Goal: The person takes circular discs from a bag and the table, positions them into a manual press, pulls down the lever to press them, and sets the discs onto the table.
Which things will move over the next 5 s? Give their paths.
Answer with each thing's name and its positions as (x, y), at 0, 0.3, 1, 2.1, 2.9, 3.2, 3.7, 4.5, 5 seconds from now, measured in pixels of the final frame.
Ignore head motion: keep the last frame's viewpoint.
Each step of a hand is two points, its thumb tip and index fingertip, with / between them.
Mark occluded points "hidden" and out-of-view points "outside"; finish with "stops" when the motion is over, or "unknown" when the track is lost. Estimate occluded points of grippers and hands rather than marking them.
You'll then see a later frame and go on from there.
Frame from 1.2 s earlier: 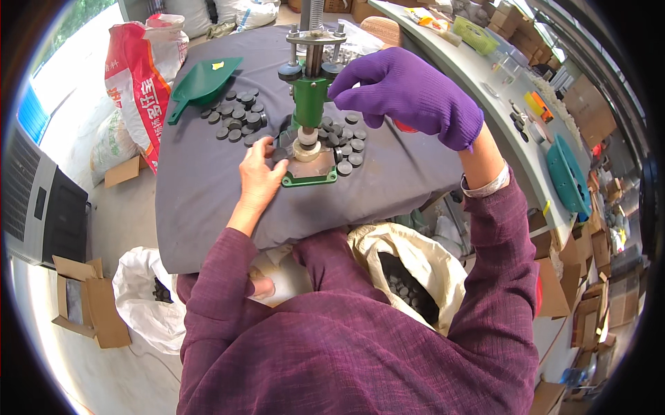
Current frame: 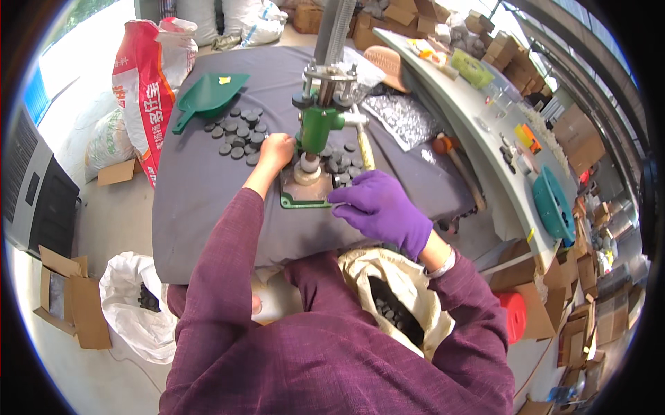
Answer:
bunch of dark gray discs: (238, 133) (238, 133) (238, 133) (238, 137) (236, 130) (235, 154) (238, 161) (231, 158) (231, 158)
left hand: (291, 140)/(293, 142) (316, 136)/(314, 146) (280, 143)/(284, 137) (272, 156)/(267, 151) (267, 125)/(258, 116) (264, 146)/(261, 137) (236, 135)/(227, 127) (277, 147)/(270, 139) (282, 141)/(286, 128)

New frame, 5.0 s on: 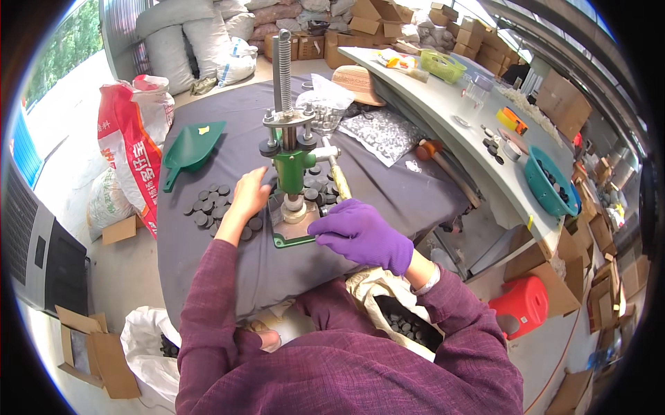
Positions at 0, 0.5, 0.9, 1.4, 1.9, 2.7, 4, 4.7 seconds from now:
left hand: (264, 184)/(265, 170) (300, 162)/(298, 161) (288, 168)/(283, 164) (288, 173)/(281, 166) (279, 194)/(276, 182) (272, 239)/(270, 233) (290, 254)/(281, 237) (275, 246)/(272, 235)
right hand: (321, 243)/(313, 231) (331, 241)/(323, 231) (345, 243)/(336, 234) (341, 247)/(332, 238) (346, 242)/(337, 231) (342, 256)/(328, 243) (359, 237)/(348, 232) (351, 236)/(338, 231)

